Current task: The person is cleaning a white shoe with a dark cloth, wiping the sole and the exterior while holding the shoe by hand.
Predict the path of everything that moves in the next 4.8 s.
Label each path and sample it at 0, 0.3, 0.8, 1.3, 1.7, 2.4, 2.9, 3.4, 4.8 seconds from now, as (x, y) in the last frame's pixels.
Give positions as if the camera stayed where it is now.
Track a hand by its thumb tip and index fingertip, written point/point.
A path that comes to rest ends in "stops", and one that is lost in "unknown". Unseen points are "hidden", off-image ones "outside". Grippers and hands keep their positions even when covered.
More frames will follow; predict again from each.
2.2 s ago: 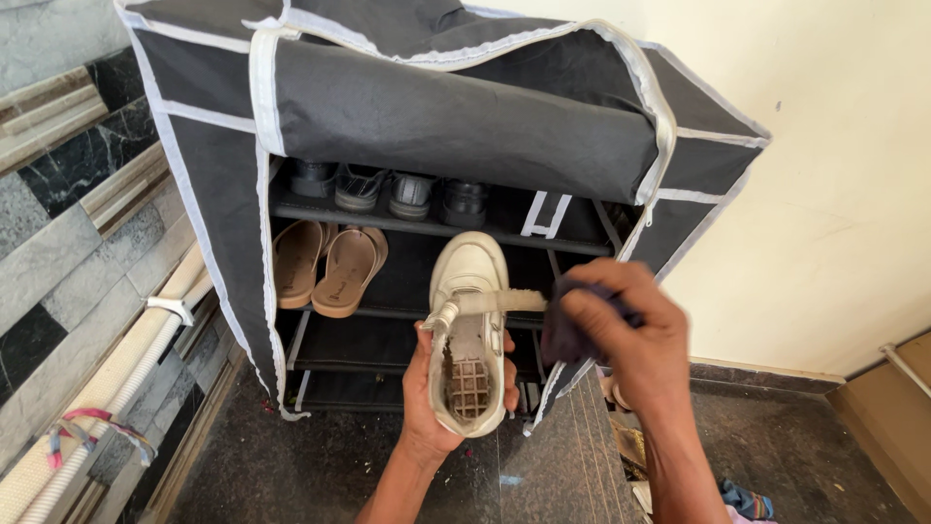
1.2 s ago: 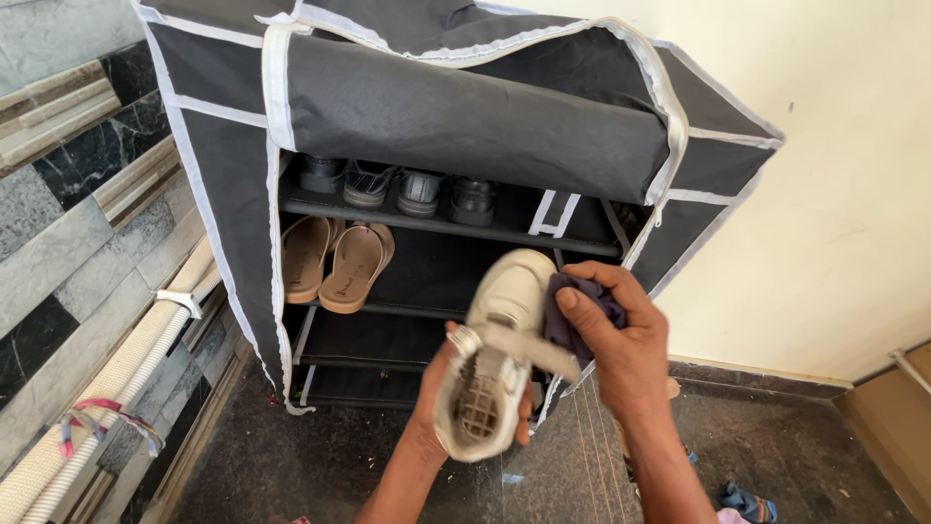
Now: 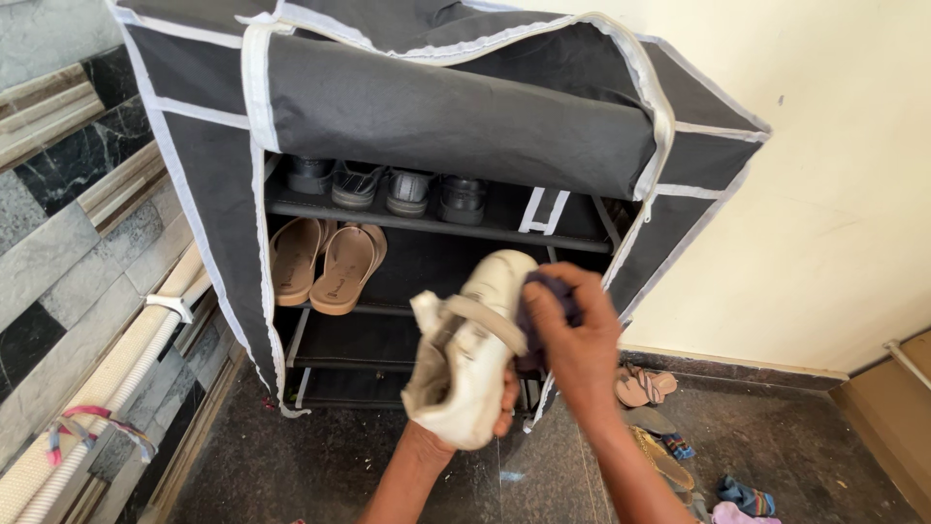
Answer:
white velcro sneaker: (473, 352) (472, 351) (471, 349) (515, 362) (494, 351) (521, 357) (518, 390) (519, 345) (516, 334)
dark purple cloth: (544, 313) (554, 306) (547, 302) (589, 295) (553, 294) (556, 288) (522, 315) (552, 283) (550, 278)
left hand: (444, 334)/(503, 345) (441, 327)/(507, 352) (428, 352)/(499, 353) (477, 335)/(509, 308) (460, 330)/(476, 297) (490, 336)/(510, 313) (515, 351)/(523, 324) (512, 377)/(498, 305) (508, 383)/(490, 307)
right hand: (531, 291)/(544, 276) (544, 275)/(554, 262) (534, 286)/(538, 276) (578, 258)/(579, 252) (535, 274)/(539, 271) (532, 284)/(546, 260) (501, 327)/(510, 299) (531, 285)/(547, 257) (523, 289)/(546, 255)

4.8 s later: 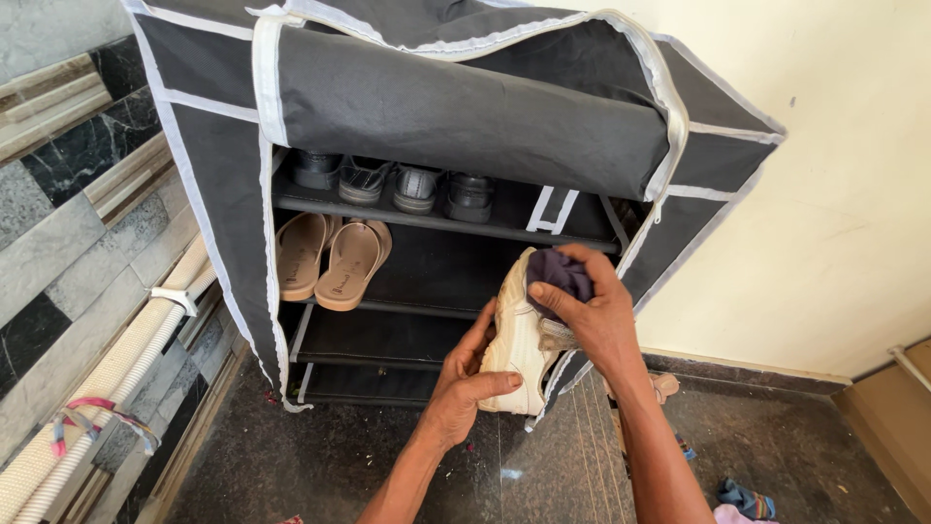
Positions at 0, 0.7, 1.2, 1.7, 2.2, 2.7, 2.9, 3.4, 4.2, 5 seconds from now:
white velcro sneaker: (522, 335) (520, 347) (498, 299) (493, 297) (512, 299) (524, 330) (511, 317) (511, 356) (518, 339) (502, 333)
dark purple cloth: (557, 279) (551, 289) (497, 350) (485, 363) (511, 337) (577, 312) (580, 321) (532, 324) (548, 283) (565, 271)
left hand: (514, 384)/(495, 308) (494, 348)/(501, 309) (463, 354)/(475, 298) (447, 328)/(471, 298) (492, 354)/(486, 299) (509, 353)/(502, 303) (494, 341)/(488, 297) (510, 369)/(499, 305) (520, 364)/(497, 306) (451, 333)/(493, 325)
right hand: (530, 291)/(554, 257) (527, 297)/(540, 268) (484, 364)/(490, 339) (481, 381)/(472, 350) (498, 350)/(498, 314) (579, 283)/(582, 264) (593, 295)/(591, 266) (517, 319)/(528, 278) (521, 303)/(547, 248) (537, 281)/(555, 244)

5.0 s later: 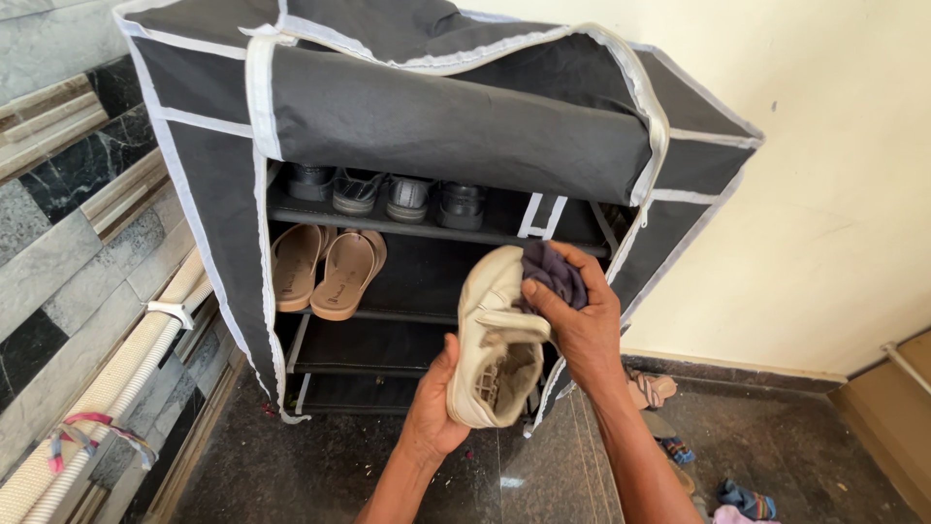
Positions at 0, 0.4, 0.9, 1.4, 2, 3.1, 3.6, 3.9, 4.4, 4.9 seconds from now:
white velcro sneaker: (496, 338) (480, 322) (457, 325) (421, 312) (421, 302) (462, 314) (506, 367) (524, 356) (470, 323) (442, 317)
dark purple cloth: (554, 274) (591, 265) (513, 304) (470, 343) (436, 377) (486, 323) (499, 327) (561, 277) (519, 312) (491, 341)
left hand: (446, 339)/(487, 330) (430, 326)/(475, 319) (427, 327)/(462, 312) (382, 310)/(435, 288) (390, 310)/(426, 295) (453, 334)/(440, 300) (479, 351)/(484, 312) (522, 371)/(502, 308) (426, 320)/(469, 307) (401, 315)/(438, 309)
right hand: (527, 285)/(544, 248) (589, 254)/(604, 235) (494, 316)/(506, 277) (449, 364)/(457, 321) (432, 410)/(431, 379) (470, 342)/(473, 304) (494, 342)/(485, 307) (545, 289)/(549, 256) (508, 303)/(507, 287) (473, 344)/(474, 327)

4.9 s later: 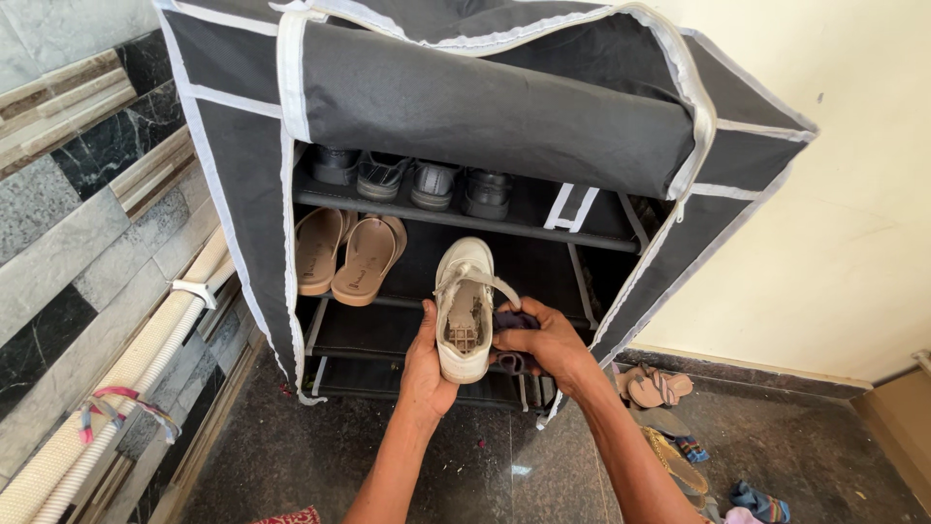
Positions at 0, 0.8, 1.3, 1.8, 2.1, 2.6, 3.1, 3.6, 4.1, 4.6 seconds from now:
white velcro sneaker: (465, 309) (498, 307) (508, 323) (509, 296) (518, 303) (527, 254) (549, 225) (545, 212) (541, 203) (537, 201)
dark purple cloth: (515, 335) (549, 335) (589, 268) (648, 288) (679, 214) (636, 295) (602, 276) (585, 266) (592, 229) (592, 231)
grey fabric tie strap with white edges: (570, 208) (570, 208) (579, 213) (625, 222) (667, 149) (629, 229) (608, 213) (589, 208) (567, 194) (572, 197)
left hand: (425, 305)/(461, 300) (470, 320)/(472, 289) (480, 336)/(484, 299) (472, 318)/(479, 277) (481, 323)/(489, 282) (504, 261)/(497, 229) (578, 270)/(528, 198) (561, 243)/(527, 202) (551, 230)/(525, 200) (546, 235)/(534, 218)
right hand: (497, 338)/(498, 320) (535, 341)/(530, 313) (596, 248)/(593, 217) (640, 275)/(631, 252) (676, 184)/(666, 158) (643, 277)/(629, 240) (602, 258)/(606, 232) (579, 236)/(581, 223) (580, 201)/(579, 206) (578, 208)/(577, 209)

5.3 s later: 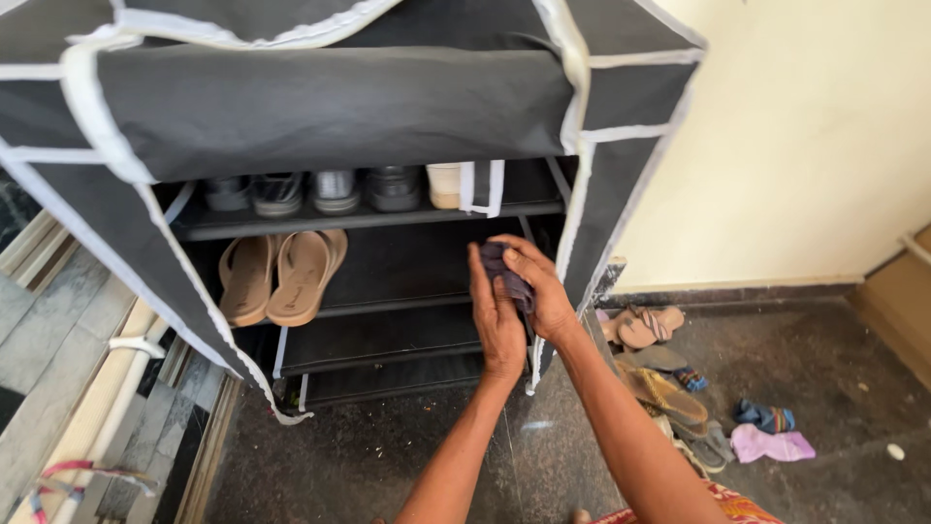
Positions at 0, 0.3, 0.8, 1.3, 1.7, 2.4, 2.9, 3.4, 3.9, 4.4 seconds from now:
dark purple cloth: (505, 272) (482, 276) (470, 312) (485, 302) (550, 288) (545, 313) (592, 284) (618, 310) (606, 259) (448, 216)
white velcro sneaker: hidden hidden (523, 341) (523, 341) (523, 341) (499, 324) (328, 443) (388, 423) (362, 368) (303, 252)
left hand: (498, 276)/(473, 246) (483, 288)/(456, 260) (449, 306)/(459, 293) (454, 288)/(479, 287) (457, 278)/(482, 277) (463, 286)/(483, 285) (451, 269)/(496, 264) (470, 328)/(532, 278) (448, 351)/(455, 236) (447, 273)/(396, 158)
right hand: (508, 254)/(498, 237) (459, 272)/(458, 254) (451, 308)/(455, 292) (469, 285)/(473, 279) (538, 279)/(547, 271) (536, 316)/(541, 296) (580, 289)/(575, 275) (608, 334)/(588, 310) (565, 271)/(570, 216) (440, 237)/(446, 185)

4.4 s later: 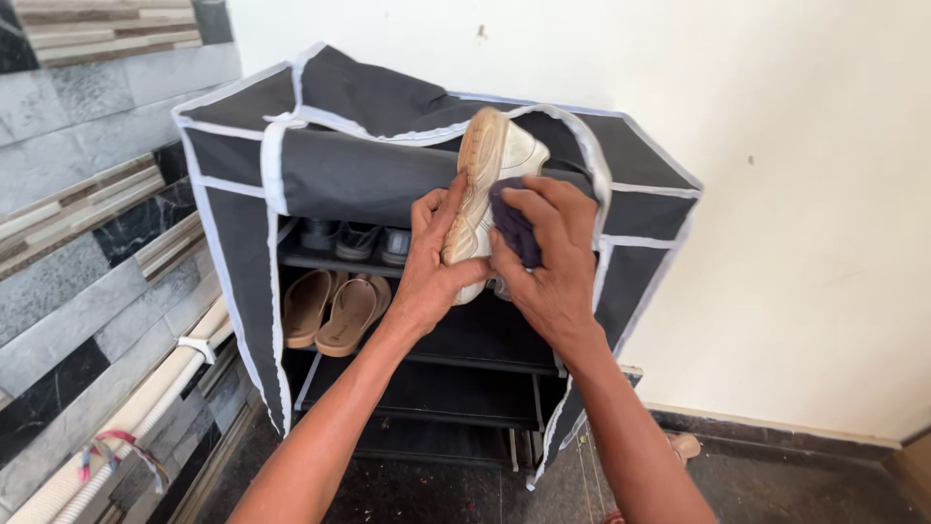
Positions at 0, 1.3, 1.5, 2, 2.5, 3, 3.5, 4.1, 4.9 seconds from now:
dark purple cloth: (515, 220) (653, 161) (634, 206) (584, 261) (623, 234) (621, 235) (555, 269) (663, 264) (574, 311)
white velcro sneaker: (487, 196) (566, 239) (553, 244) (533, 240) (564, 231) (598, 219) (546, 251) (571, 290) (511, 243)
left hand: (491, 272)/(465, 175) (573, 289)/(571, 198) (579, 287)/(571, 198) (562, 247)/(547, 197) (586, 252)/(571, 195) (579, 246)/(561, 195) (533, 263)/(527, 229) (497, 260)/(535, 255) (453, 225)/(487, 212)
right hand: (502, 236)/(522, 195) (631, 172)/(634, 142) (619, 211)/(625, 178) (569, 267)/(578, 219) (591, 263)/(626, 186) (615, 251)/(631, 204) (547, 282)/(550, 246) (654, 276)/(685, 227) (561, 311)/(586, 274)

